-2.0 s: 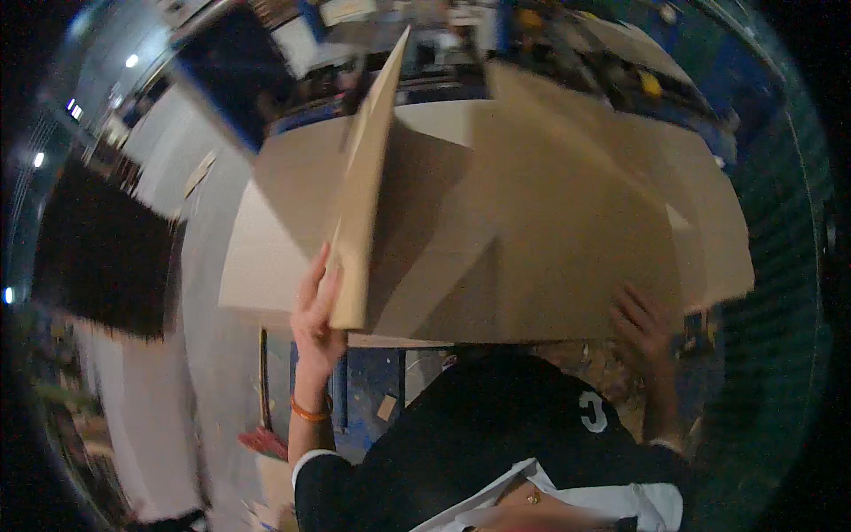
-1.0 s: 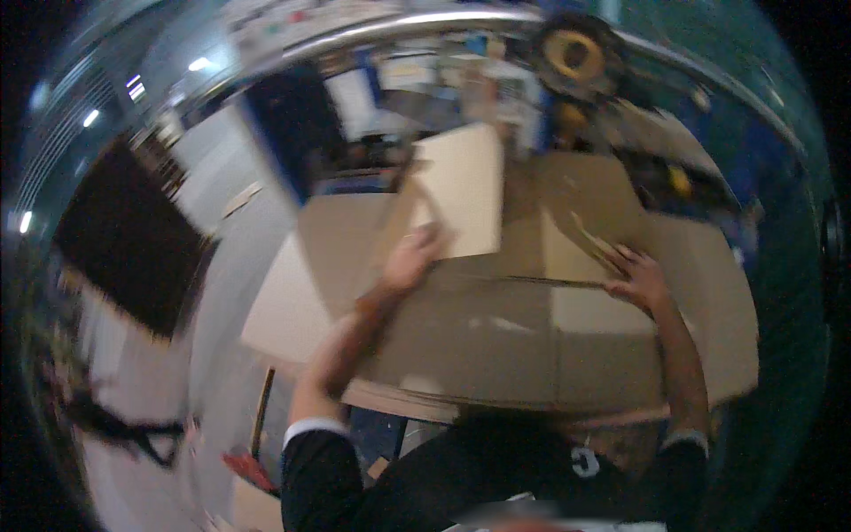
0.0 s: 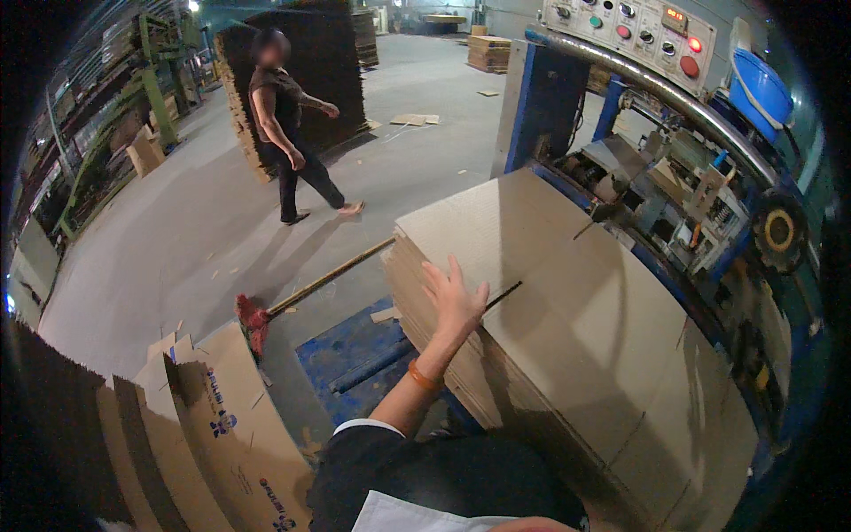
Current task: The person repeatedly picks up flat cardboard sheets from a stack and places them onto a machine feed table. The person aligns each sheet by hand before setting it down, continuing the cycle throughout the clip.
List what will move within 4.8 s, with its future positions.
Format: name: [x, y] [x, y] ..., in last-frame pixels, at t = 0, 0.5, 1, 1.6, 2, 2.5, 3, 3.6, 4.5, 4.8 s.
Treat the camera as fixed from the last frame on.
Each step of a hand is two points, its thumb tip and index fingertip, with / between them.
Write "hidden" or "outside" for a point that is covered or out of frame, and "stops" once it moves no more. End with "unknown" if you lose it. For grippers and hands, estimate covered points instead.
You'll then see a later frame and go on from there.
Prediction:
brown cardboard sheet: [598, 332] [606, 348] [639, 389] [656, 374] [669, 325] [706, 280] hidden hidden hidden hidden
brown cardboard sheet: hidden hidden [673, 386] [673, 386] [673, 386] [673, 386] [662, 378] [672, 386] [668, 348] [674, 322]
left hand: [483, 288]/[444, 258] [460, 232]/[458, 213] [510, 359]/[551, 359] [522, 339]/[565, 335] [581, 291]/[613, 274] [476, 232]/[450, 212] [440, 233]/[409, 213] [466, 284]/[479, 267] [554, 290]/[591, 285] [587, 266]/[615, 265]
right hand: [697, 425]/[708, 416] [698, 491]/[707, 487] [589, 511]/[605, 489] [614, 472]/[647, 437] [654, 401]/[676, 374] [687, 492]/[714, 487] outside [624, 530]/[646, 519] [637, 454]/[664, 426] [677, 408]/[693, 395]

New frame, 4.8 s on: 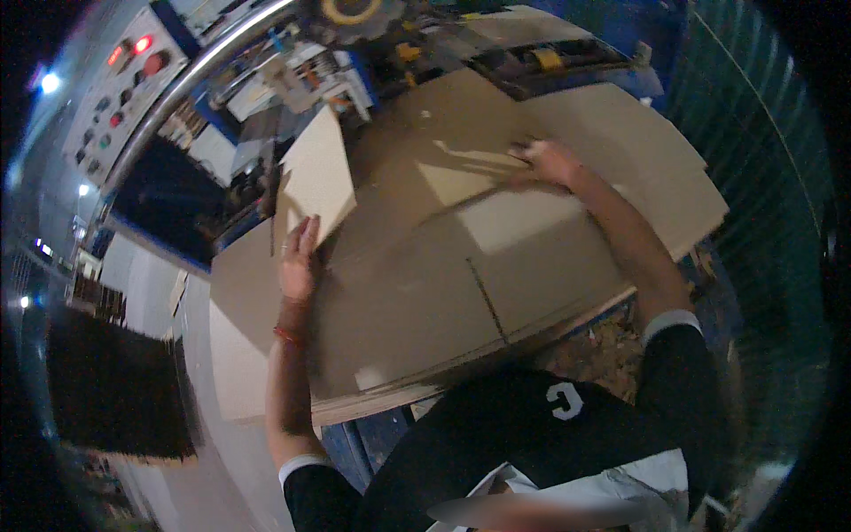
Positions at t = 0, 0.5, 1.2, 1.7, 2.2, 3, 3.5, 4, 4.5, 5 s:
brown cardboard sheet: [406, 166] [430, 76] hidden hidden hidden hidden hidden hidden hidden hidden
brown cardboard sheet: [445, 266] [445, 266] [427, 240] [450, 262] [440, 251] [432, 254] [429, 250] [441, 249] [443, 254] [446, 242]
left hand: [307, 248]/[315, 218] [249, 331]/[218, 334] [220, 384]/[218, 375] [338, 394]/[334, 362] [352, 371]/[361, 338] [409, 361]/[378, 317] [287, 304]/[276, 296] [286, 267]/[284, 274] [282, 264]/[273, 276] [386, 390]/[377, 355]
right hand: [514, 183]/[514, 155] [629, 189]/[655, 169] [705, 166]/[708, 159] [562, 340]/[547, 329] [553, 317]/[535, 282] [446, 224]/[446, 213] [380, 224]/[386, 233] [379, 239]/[397, 246] [531, 262]/[522, 234] [580, 231]/[590, 198]

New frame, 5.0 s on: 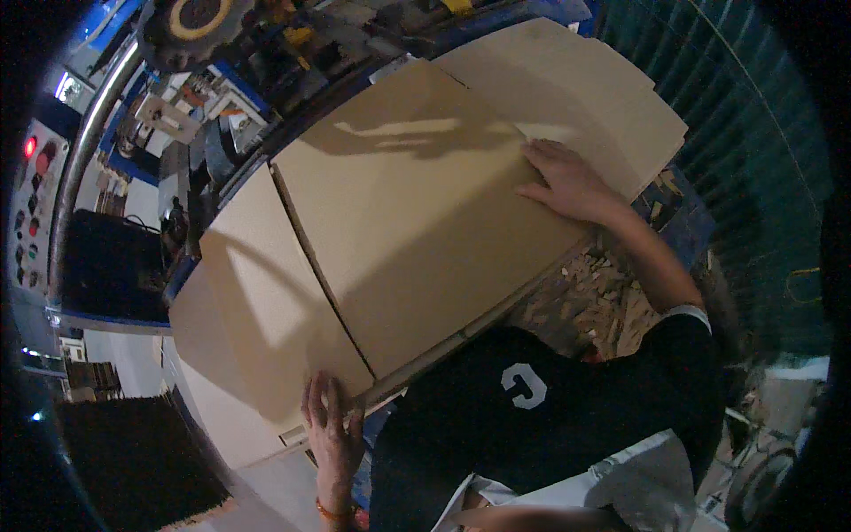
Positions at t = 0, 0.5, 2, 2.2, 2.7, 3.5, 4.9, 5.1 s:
brown cardboard sheet: [379, 233] [361, 243] [368, 212] [368, 212] [374, 215] [359, 259] hidden hidden
brown cardboard sheet: [578, 100] [578, 100] [578, 100] [578, 100] [578, 100] [578, 100] [377, 242] [363, 249]
left hand: [358, 409]/[336, 379] [361, 407]/[346, 395] [332, 287]/[317, 274] [332, 288]/[317, 274] [340, 283]/[328, 269] [331, 382]/[323, 347] [249, 425]/[248, 435] [236, 438]/[230, 450]
right hand: [524, 189]/[530, 148] [524, 182]/[528, 140] [516, 77]/[523, 83] [521, 83]/[528, 88] [533, 94]/[538, 97] [538, 254]/[522, 194] [629, 151]/[652, 139] [650, 123]/[658, 115]

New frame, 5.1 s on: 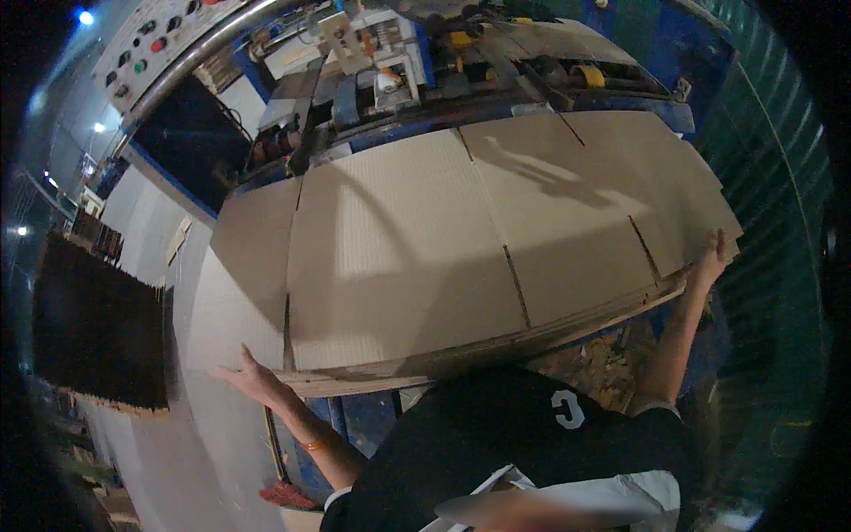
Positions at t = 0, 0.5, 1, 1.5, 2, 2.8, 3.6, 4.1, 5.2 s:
brown cardboard sheet: [452, 239] [449, 254] [460, 258] [466, 251] [459, 255] [461, 250] [470, 246] [434, 140] hidden
brown cardboard sheet: hidden hidden [681, 191] [681, 191] [681, 191] [681, 191] [681, 191] [681, 191] [467, 233]
left hand: [238, 351]/[221, 360] [243, 370]/[233, 358] [362, 363]/[384, 336] [280, 260]/[276, 252] [284, 241]/[283, 248] [288, 239]/[284, 247] [383, 365]/[358, 295] [371, 211]/[343, 170] [219, 347]/[211, 342]
right hand: [710, 234]/[717, 230] [712, 295]/[727, 275] [585, 339]/[570, 326] [637, 182]/[630, 189] [620, 175]/[620, 175] [612, 179]/[618, 173] [608, 317]/[599, 246] [549, 184]/[545, 146] [741, 218]/[745, 207]

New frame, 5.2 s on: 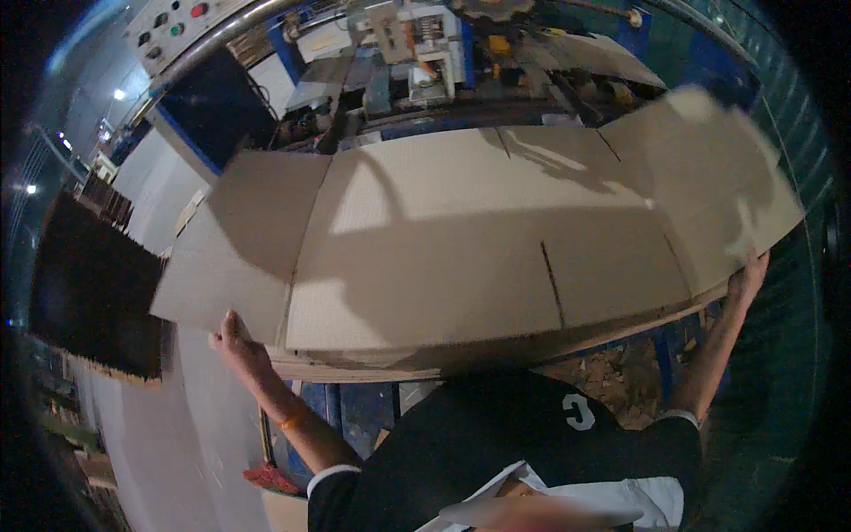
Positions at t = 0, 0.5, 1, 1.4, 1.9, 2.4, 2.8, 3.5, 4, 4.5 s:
brown cardboard sheet: [485, 233] [492, 249] [477, 195] [467, 143] [492, 76] hidden hidden hidden hidden hidden
brown cardboard sheet: hidden [472, 247] [472, 247] [472, 247] [472, 247] [463, 237] [474, 236] [460, 246] [473, 254] [472, 193]
left hand: [228, 320]/[220, 314] [377, 345]/[400, 319] [364, 285]/[372, 242] [372, 193]/[372, 156] [251, 309]/[221, 320] [237, 302]/[218, 295] [242, 327]/[225, 330] [275, 340]/[267, 321] [368, 350]/[392, 325] [361, 271]/[379, 238]
right hand: [750, 245]/[755, 235] [601, 344]/[591, 327] [565, 274]/[555, 227] [540, 198]/[539, 162] [679, 251]/[693, 235] [709, 260]/[720, 253] [737, 255]/[734, 252] [639, 331]/[646, 316] [560, 354]/[545, 325] [561, 270]/[557, 216]

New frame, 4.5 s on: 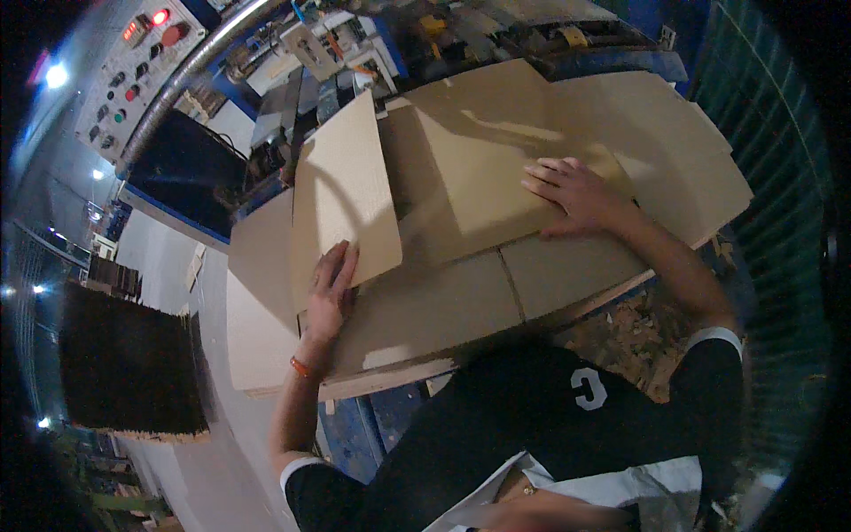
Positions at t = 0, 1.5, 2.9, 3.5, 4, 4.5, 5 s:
brown cardboard sheet: [465, 293] [420, 240] [389, 255] [466, 242] [481, 240] [471, 234] [475, 233]
left hand: [349, 287]/[356, 251] [199, 371]/[183, 369] [287, 369]/[281, 362] [377, 361]/[395, 335] [318, 322]/[310, 293] [292, 242]/[300, 258] [300, 242]/[302, 252]
right hand: [548, 236]/[530, 181] [735, 186]/[738, 180] [746, 183]/[754, 162] [585, 324]/[562, 307] [643, 191]/[642, 181] [623, 137]/[625, 137] [626, 141]/[626, 139]

